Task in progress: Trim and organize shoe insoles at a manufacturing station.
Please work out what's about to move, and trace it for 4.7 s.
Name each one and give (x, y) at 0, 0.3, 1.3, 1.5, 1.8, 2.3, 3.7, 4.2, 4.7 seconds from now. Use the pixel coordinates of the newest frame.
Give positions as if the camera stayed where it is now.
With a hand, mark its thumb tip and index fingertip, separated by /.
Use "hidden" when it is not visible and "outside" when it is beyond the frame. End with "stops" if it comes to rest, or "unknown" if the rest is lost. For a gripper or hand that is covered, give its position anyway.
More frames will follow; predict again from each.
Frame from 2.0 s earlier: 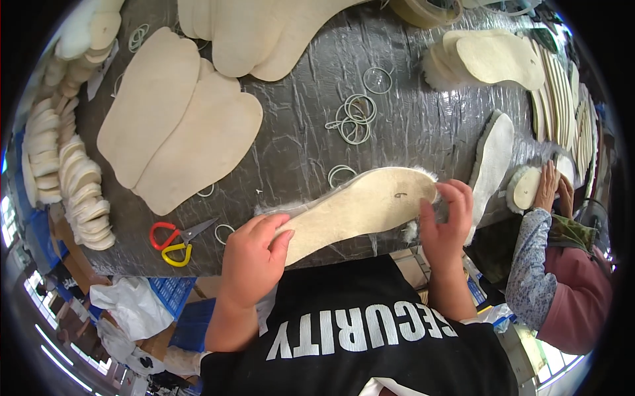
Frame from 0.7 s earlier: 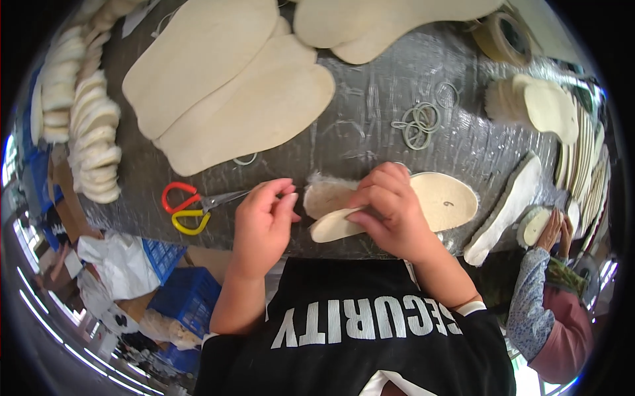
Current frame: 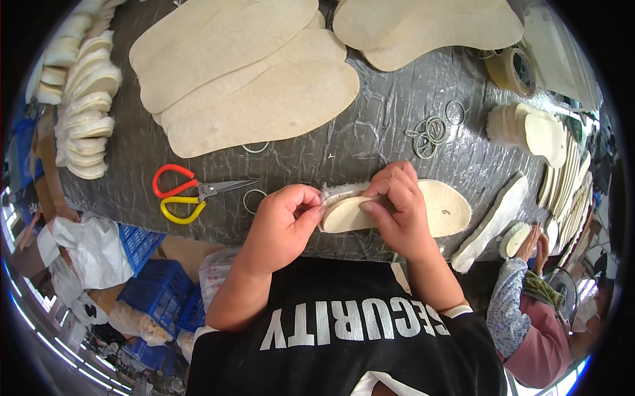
cream fleece-lined insole: (382, 209) (383, 209) (379, 212) (370, 217) (365, 219) (367, 239) (369, 301) (373, 307) (381, 330)
left hand: (318, 210)/(317, 210) (319, 212)/(318, 212) (335, 216)/(325, 205) (326, 215)/(315, 209) (309, 185)/(309, 182) (373, 300)/(389, 306) (367, 328)/(384, 331) (371, 325)/(382, 334) (378, 328)/(385, 339)
right hand: (364, 206)/(372, 196) (363, 203)/(370, 192) (360, 213)/(371, 193) (373, 211)/(382, 194) (381, 205)/(387, 199) (366, 210)/(345, 222) (333, 286)/(322, 285) (337, 284)/(327, 290) (385, 355)/(343, 309)

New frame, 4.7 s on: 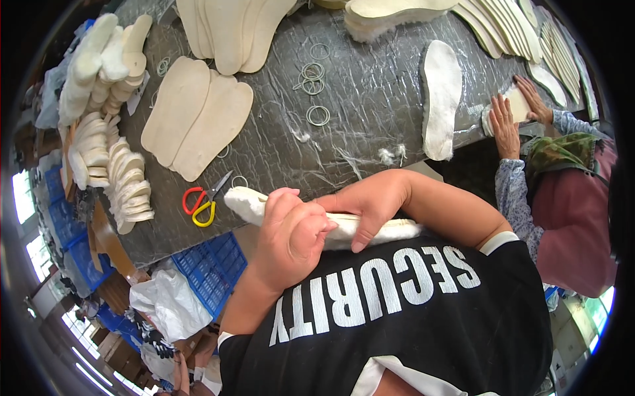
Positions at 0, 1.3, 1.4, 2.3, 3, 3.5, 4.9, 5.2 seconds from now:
cream fleece-lined insole: (332, 225) (334, 228) (333, 230) (336, 230) (335, 236) (334, 244) (332, 239) (332, 238)
left hand: (330, 224)/(323, 224) (318, 225)/(314, 223) (317, 225)/(313, 225) (327, 230)/(319, 218) (325, 234)/(320, 231) (323, 233)/(319, 229) (297, 247)/(286, 227) (304, 244)/(298, 233)
right hand: (354, 253)/(300, 222) (353, 224)/(327, 223) (366, 253)/(336, 220) (343, 215)/(345, 209) (334, 218)/(344, 222) (346, 239)/(343, 224) (344, 237)/(352, 225) (346, 237)/(354, 225)

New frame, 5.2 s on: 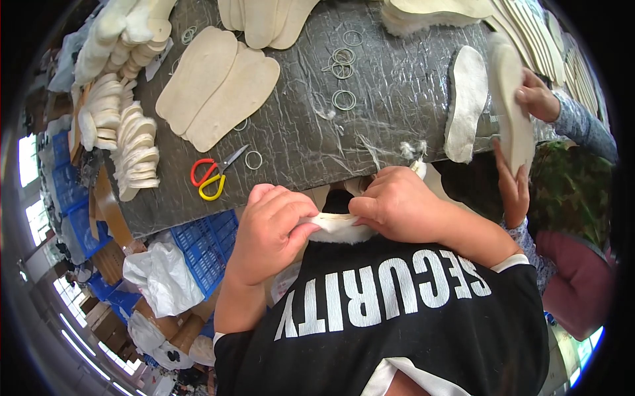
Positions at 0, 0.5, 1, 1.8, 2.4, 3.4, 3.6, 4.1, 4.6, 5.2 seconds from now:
cream fleece-lined insole: (345, 226) (336, 229) (309, 227) (275, 189) (283, 171) (319, 156) (324, 152) (363, 127) (340, 192) (351, 257)
red and yellow handled scissors: (218, 170) (218, 170) (218, 170) (218, 170) (218, 170) (218, 170) (218, 170) (227, 173) (214, 188) (237, 138)
left hand: (315, 229)/(311, 216) (300, 226)/(284, 187) (286, 228)/(274, 218) (254, 212)/(243, 207) (241, 165)/(251, 169) (268, 132)/(279, 130) (275, 128)/(277, 129) (215, 189)/(211, 177) (236, 208)/(232, 197) (243, 152)/(228, 145)
right hand: (359, 227)/(369, 216) (344, 230)/(360, 220) (322, 231)/(321, 213) (281, 199)/(277, 182) (277, 175)/(299, 171) (292, 143)/(288, 137) (300, 137)/(295, 129) (381, 97)/(369, 83) (355, 190)/(365, 166) (349, 277)/(355, 276)

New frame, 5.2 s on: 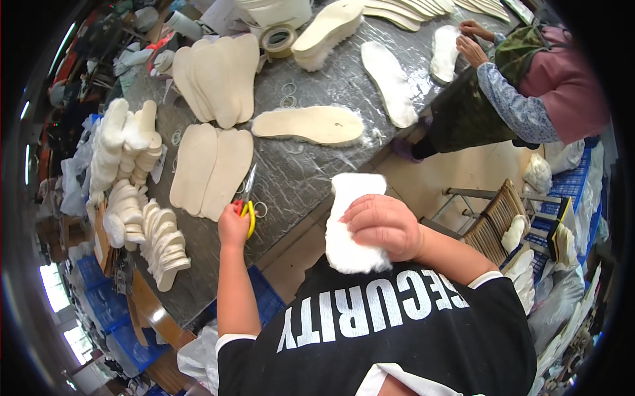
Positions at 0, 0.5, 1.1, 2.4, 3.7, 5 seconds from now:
cream fleece-lined insole: (349, 223) (358, 217) (348, 220) (338, 200) (367, 192) (431, 138)
left hand: (254, 211)/(241, 210) (352, 224)/(350, 214) (322, 203)/(341, 200) (314, 203)/(317, 184) (355, 244)/(350, 242) (447, 133)/(456, 124)
right hand: (359, 244)/(360, 236) (357, 236)/(352, 196) (359, 216)/(334, 171) (352, 182)/(334, 188) (383, 226)/(389, 228) (448, 138)/(458, 126)

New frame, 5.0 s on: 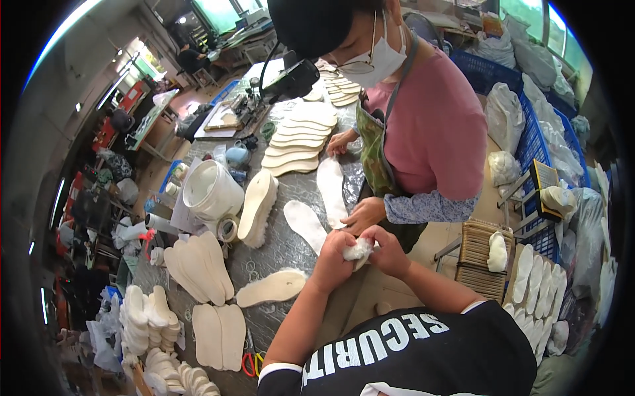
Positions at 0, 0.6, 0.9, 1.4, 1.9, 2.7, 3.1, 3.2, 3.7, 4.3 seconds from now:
cream fleece-lined insole: (357, 253) (363, 254) (366, 259) (367, 271) (364, 261) (358, 263) (348, 274) (340, 281) (283, 201) (283, 201)
left hand: (355, 251)/(353, 243) (356, 251)/(351, 246) (359, 250)/(355, 248) (352, 244)/(356, 242) (351, 241)/(351, 244) (354, 243)/(350, 232) (362, 233)/(360, 223) (361, 231)/(358, 223) (269, 299)/(271, 301) (254, 298)/(252, 295)
right hand: (361, 252)/(363, 238) (364, 256)/(363, 248) (369, 247)/(360, 251) (364, 244)/(358, 243) (362, 245)/(361, 244) (374, 228)/(356, 238) (381, 222)/(365, 229) (382, 220)/(367, 229) (395, 230)/(399, 223) (259, 285)/(255, 274)

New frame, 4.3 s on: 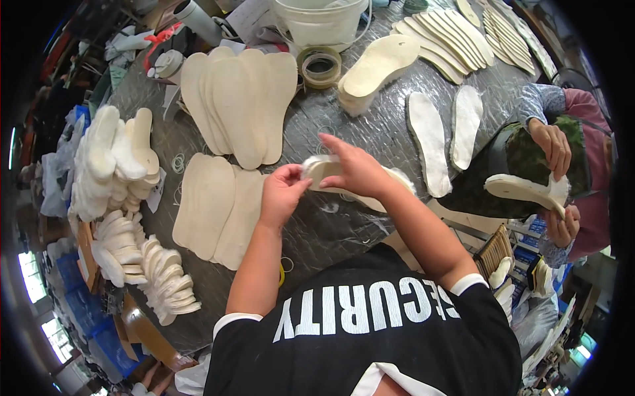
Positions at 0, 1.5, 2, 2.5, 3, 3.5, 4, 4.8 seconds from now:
cream fleece-lined insole: (355, 182) (459, 268) (457, 270) (442, 270) (434, 268) (430, 271) stops
red and yellow handled scissors: (282, 269) (419, 293) (419, 296) (412, 296) (403, 291) (401, 292) (397, 288) (386, 294)
left hand: (306, 181)/(303, 173) (406, 295)/(403, 275) (405, 301)/(402, 287) (402, 298)/(397, 290) (393, 297)/(388, 290) (391, 297)/(387, 289) (388, 293)/(385, 279) (374, 296)/(371, 290)
right hand: (329, 169)/(331, 151) (472, 254)/(466, 240) (466, 258)/(461, 243) (450, 256)/(444, 241) (435, 254)/(430, 239) (432, 258)/(425, 242) (424, 259)/(418, 249) (418, 263)/(410, 254)

